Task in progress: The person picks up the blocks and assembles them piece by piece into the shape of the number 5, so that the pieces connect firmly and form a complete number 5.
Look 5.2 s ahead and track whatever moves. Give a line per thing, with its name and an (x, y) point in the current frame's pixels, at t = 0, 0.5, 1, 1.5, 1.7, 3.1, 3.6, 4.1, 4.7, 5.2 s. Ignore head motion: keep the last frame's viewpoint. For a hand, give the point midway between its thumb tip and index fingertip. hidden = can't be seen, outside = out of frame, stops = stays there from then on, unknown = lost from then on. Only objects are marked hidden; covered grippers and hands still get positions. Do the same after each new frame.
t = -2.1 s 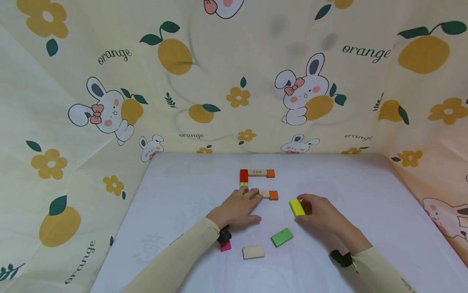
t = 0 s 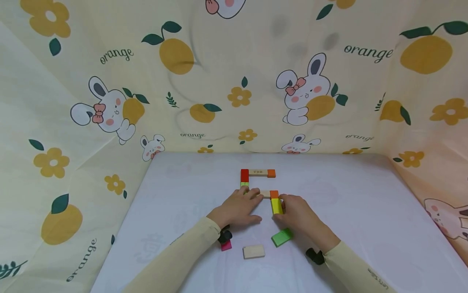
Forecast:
green rectangular block: (282, 238) (282, 238) (282, 238) (282, 238) (282, 238) (282, 238) (282, 238) (285, 235) (277, 226) (275, 223)
right hand: (280, 211) (279, 210) (283, 198) (279, 200) stops

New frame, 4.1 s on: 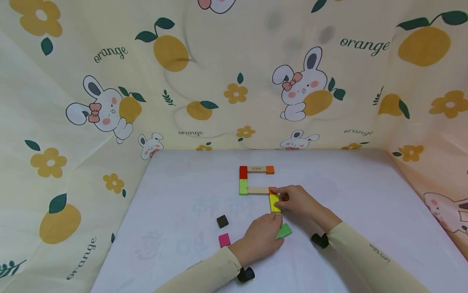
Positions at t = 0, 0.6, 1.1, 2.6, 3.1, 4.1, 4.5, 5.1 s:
green rectangular block: (284, 231) (275, 222) (273, 219) (273, 219) (269, 221) stops
plain wooden rectangular block: (253, 249) (253, 249) (253, 249) (253, 249) (253, 249) (254, 248) (254, 247) (254, 230)
left hand: (286, 232) (278, 225) (276, 222) (276, 221) (264, 230) (262, 249) (262, 247) (260, 230)
right hand: (278, 198) (277, 198) (277, 198) (278, 196) (286, 207) (282, 224) stops

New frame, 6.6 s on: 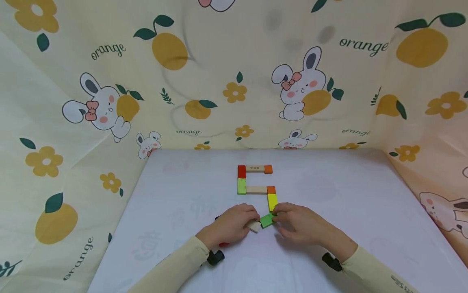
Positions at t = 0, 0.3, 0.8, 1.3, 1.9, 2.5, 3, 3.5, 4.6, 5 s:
small dark square block: hidden hidden hidden hidden (220, 221) (221, 220) (228, 212) (239, 208) (239, 212) (239, 212)
left hand: (259, 224) (259, 223) (259, 223) (252, 216) (227, 222) (228, 224) (235, 214) (247, 210) (248, 214) (248, 214)
right hand: (281, 225) (281, 225) (280, 225) (278, 223) (265, 234) stops

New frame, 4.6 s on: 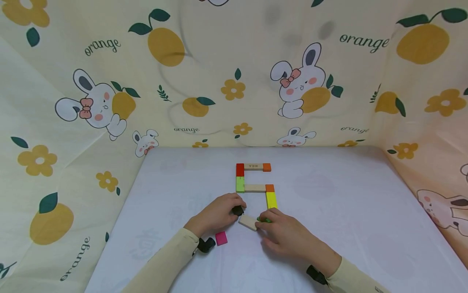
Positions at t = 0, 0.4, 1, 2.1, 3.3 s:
small pink square block: (221, 238) (221, 238) (221, 238) (228, 205) (230, 204)
left hand: (246, 212) (247, 212) (228, 239) (235, 208) (245, 208)

